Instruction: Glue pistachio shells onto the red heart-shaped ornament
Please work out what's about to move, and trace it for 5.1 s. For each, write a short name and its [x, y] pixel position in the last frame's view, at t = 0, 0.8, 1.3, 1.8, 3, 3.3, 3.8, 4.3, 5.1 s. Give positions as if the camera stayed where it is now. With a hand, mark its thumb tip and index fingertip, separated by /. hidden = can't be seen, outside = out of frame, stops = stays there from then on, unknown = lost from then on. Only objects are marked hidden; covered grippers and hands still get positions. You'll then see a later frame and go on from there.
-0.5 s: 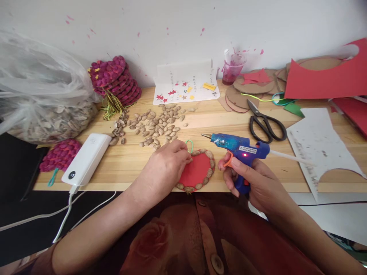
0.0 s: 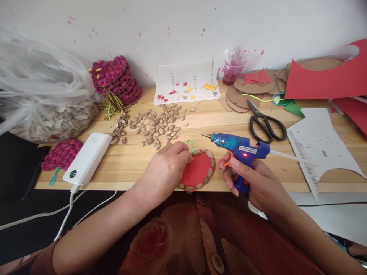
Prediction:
left hand: [188, 158]/[190, 162] [180, 163]/[192, 158] [177, 172]/[192, 159] [180, 173]/[191, 159] [183, 173]/[191, 160] [184, 173]/[190, 159] [184, 172]/[191, 160] [139, 155]/[146, 152] [143, 142]/[149, 141]
right hand: [230, 158]/[224, 164] [230, 160]/[226, 165] [228, 160]/[225, 165] [229, 162]/[225, 162] [228, 161]/[225, 162] [228, 161]/[225, 162] [228, 160]/[227, 160] [228, 161]/[228, 161] [228, 155]/[226, 157]

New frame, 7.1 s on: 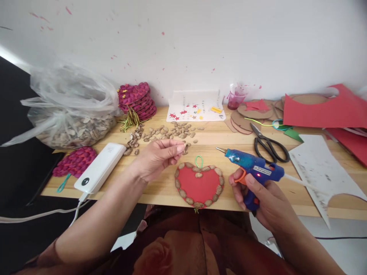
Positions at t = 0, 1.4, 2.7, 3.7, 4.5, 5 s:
blue hot glue gun: [255, 167] [272, 214] [268, 212] stops
pistachio shell: [186, 146] [208, 186] [206, 185] [207, 186] [207, 186] [206, 182]
left hand: [186, 149]/[183, 149] [211, 188]/[205, 188] [208, 188]/[202, 187] [210, 189]/[203, 187] [210, 189]/[204, 186] [207, 185]/[200, 184]
right hand: [244, 174]/[237, 178] [257, 225]/[245, 232] [253, 222]/[245, 231] [252, 221]/[243, 227] [253, 220]/[243, 227] [252, 222]/[246, 231]

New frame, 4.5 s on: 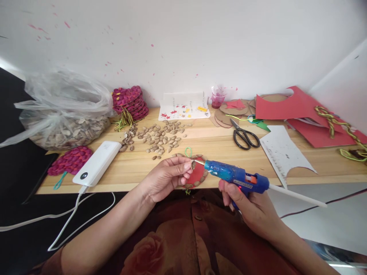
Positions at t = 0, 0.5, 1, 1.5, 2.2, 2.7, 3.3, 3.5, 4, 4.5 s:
blue hot glue gun: [237, 177] [237, 179] [236, 180] [235, 180] [235, 179] [237, 153] [226, 147] stops
pistachio shell: [193, 164] [191, 161] [192, 160] [192, 160] [192, 160] [196, 160] stops
left hand: [194, 164]/[191, 166] [192, 162]/[188, 164] [193, 161]/[190, 162] [192, 160]/[190, 161] [193, 161]/[190, 162] [196, 161]/[197, 161] [196, 160]/[195, 164] stops
right hand: [227, 184]/[222, 194] [226, 186]/[224, 196] [225, 189]/[225, 198] [226, 188]/[227, 200] [225, 187]/[228, 200] [234, 156]/[227, 162] [224, 149]/[217, 156] stops

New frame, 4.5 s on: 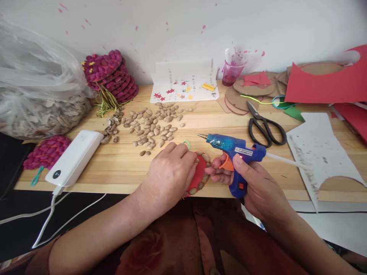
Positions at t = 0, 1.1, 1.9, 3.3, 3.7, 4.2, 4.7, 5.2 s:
left hand: [194, 162]/[192, 166] [195, 161]/[198, 161] [192, 161]/[196, 162] [184, 174]/[196, 163] [186, 174]/[197, 162] [188, 172]/[195, 163] [191, 172]/[196, 162] [170, 161]/[189, 152]

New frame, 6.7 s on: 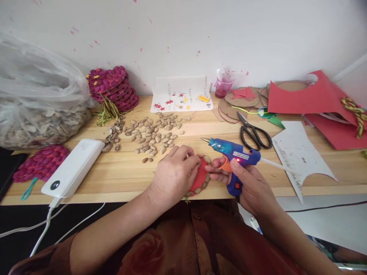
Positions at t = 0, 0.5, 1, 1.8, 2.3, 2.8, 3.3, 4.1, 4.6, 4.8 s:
left hand: [196, 162]/[199, 164] [195, 161]/[198, 164] [177, 162]/[193, 156] [191, 174]/[200, 164] [175, 164]/[191, 158] [196, 160]/[198, 163] [196, 161]/[197, 166] [196, 162]/[197, 167] [191, 173]/[201, 163] [195, 175]/[200, 166]

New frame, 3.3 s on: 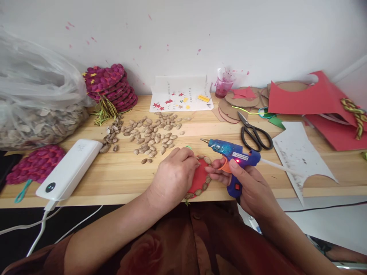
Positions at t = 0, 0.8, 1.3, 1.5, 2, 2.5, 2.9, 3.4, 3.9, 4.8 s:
blue hot glue gun: [235, 154] [235, 154] [236, 154] [236, 154] [242, 155] [244, 156] [247, 155] [247, 155] [247, 155] [242, 154]
left hand: [196, 163]/[197, 167] [196, 163]/[197, 168] [191, 174]/[201, 164] [195, 177]/[200, 167] [177, 131]/[177, 134] [179, 130]/[179, 132] [199, 154]/[200, 159] [202, 157]/[200, 162] [198, 152]/[197, 158] [167, 118]/[162, 124]
right hand: [229, 159]/[221, 162] [228, 159]/[219, 161] [228, 160]/[219, 163] [228, 159]/[219, 163] [235, 161]/[225, 163] [238, 161]/[228, 164] [241, 159]/[231, 162] [241, 160]/[231, 163] [240, 159]/[230, 162] [235, 159]/[227, 161]

